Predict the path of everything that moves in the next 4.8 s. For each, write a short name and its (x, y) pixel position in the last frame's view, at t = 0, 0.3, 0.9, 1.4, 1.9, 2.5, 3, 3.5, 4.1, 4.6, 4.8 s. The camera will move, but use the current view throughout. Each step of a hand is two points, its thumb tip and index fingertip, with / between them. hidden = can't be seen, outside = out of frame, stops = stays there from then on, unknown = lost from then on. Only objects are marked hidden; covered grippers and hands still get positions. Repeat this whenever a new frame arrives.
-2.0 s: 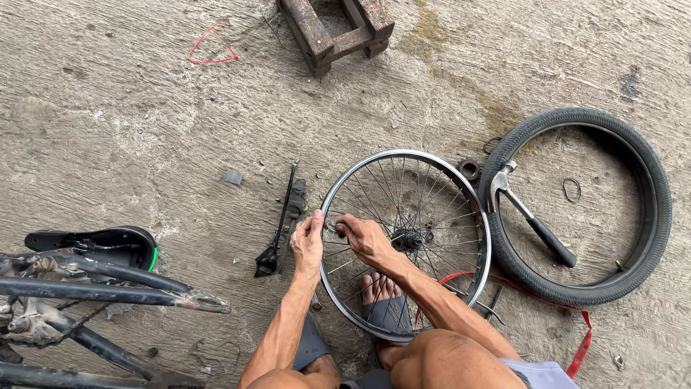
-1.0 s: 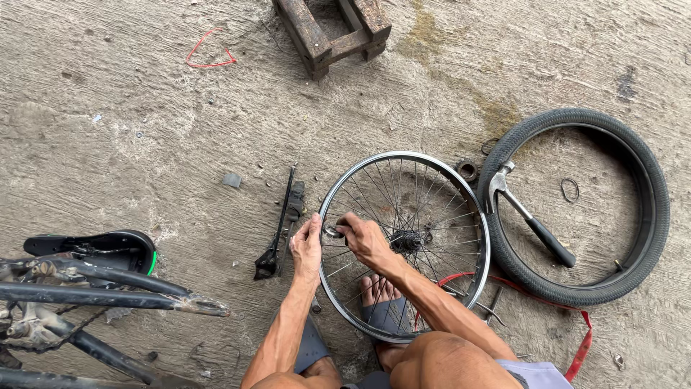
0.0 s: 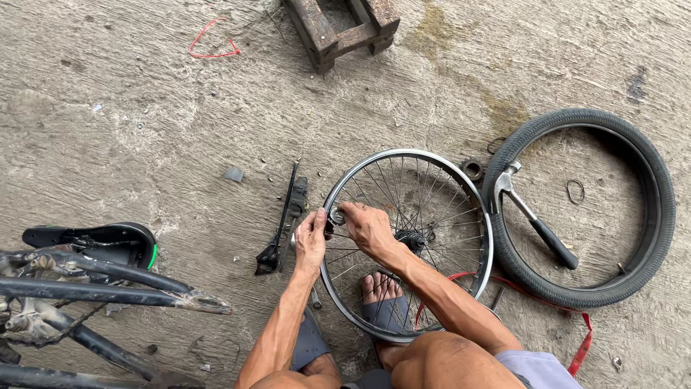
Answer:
small round metal spoke wrench: (338, 216) (337, 219) (338, 218) (335, 218) (333, 224) (337, 228) stops
left hand: (321, 211)/(330, 221) (321, 211)/(331, 222) (324, 212)/(331, 215) (327, 206)/(330, 211) (321, 215)/(327, 223) (328, 231)/(321, 232) (322, 217)/(311, 217) (318, 220)/(320, 220) (320, 219)/(316, 222) (322, 219)/(322, 222) (323, 220)/(332, 231)
right hand: (345, 212)/(340, 205) (343, 227)/(338, 213) (345, 211)/(347, 205) (352, 227)/(341, 207) (349, 230)/(340, 212) (336, 222)/(346, 233) (344, 229)/(350, 229) (342, 227)/(348, 225) (344, 227)/(349, 226) (343, 232)/(346, 228) (343, 244)/(347, 225)

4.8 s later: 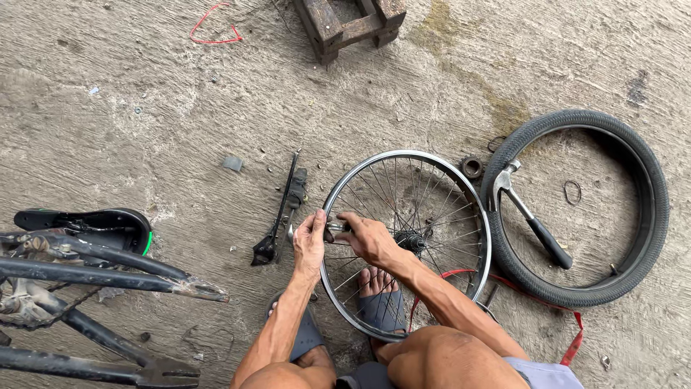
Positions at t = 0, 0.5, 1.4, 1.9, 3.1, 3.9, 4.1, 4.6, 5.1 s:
small round metal spoke wrench: (337, 226) (335, 226) (336, 223) (336, 224) (334, 225) (335, 226) (335, 225) (333, 225) (337, 211)
right hand: (340, 238)/(344, 219) (344, 221)/(346, 215) (341, 238)/(344, 223) (342, 227)/(344, 224) (341, 225)/(341, 217) (344, 221)/(344, 214) (343, 236)/(343, 217) (339, 232)/(341, 222) (344, 209)/(345, 203)

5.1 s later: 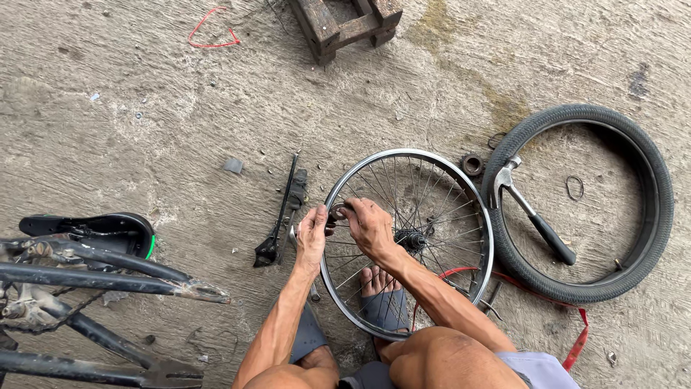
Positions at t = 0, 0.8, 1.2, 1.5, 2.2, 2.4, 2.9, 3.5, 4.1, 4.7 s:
right hand: (345, 210)/(346, 203) (341, 216)/(340, 208) (344, 221)/(338, 210) (342, 226)/(340, 208) (347, 208)/(345, 199) (344, 208)/(341, 200) (348, 207)/(347, 202) (341, 228)/(339, 206) stops

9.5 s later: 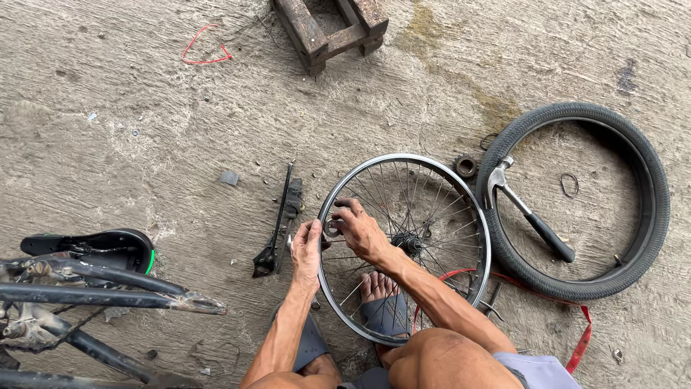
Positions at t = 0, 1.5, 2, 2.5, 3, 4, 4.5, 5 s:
left hand: (315, 224)/(323, 226) (321, 210)/(332, 216) (323, 212)/(332, 223) (322, 214)/(332, 224) (322, 216)/(333, 227) (318, 227)/(317, 229) (318, 217)/(326, 229) (319, 220)/(328, 229)
right hand: (337, 226)/(334, 214) (344, 214)/(344, 202) (349, 213)/(345, 206) (344, 234)/(340, 222) (349, 218)/(348, 211) (338, 225)/(342, 220) (338, 236)/(344, 218) (334, 245)/(343, 234)

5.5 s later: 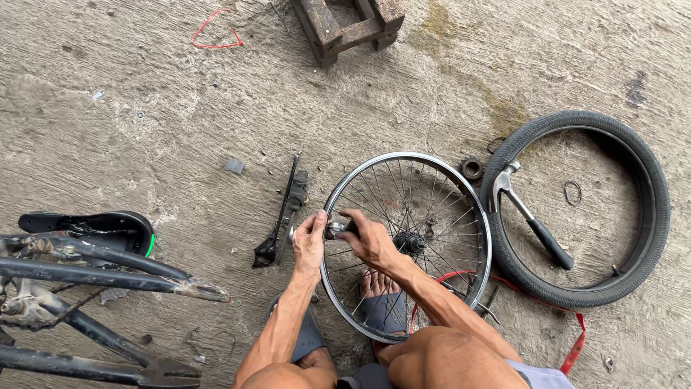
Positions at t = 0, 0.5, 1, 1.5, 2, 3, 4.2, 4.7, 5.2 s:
right hand: (343, 235)/(347, 215) (343, 222)/(349, 213) (337, 226)/(343, 225) (338, 239)/(343, 216) (344, 223)/(348, 220) (342, 231)/(347, 216) (346, 221)/(348, 212) (338, 224)/(337, 209) (338, 226)/(341, 213)

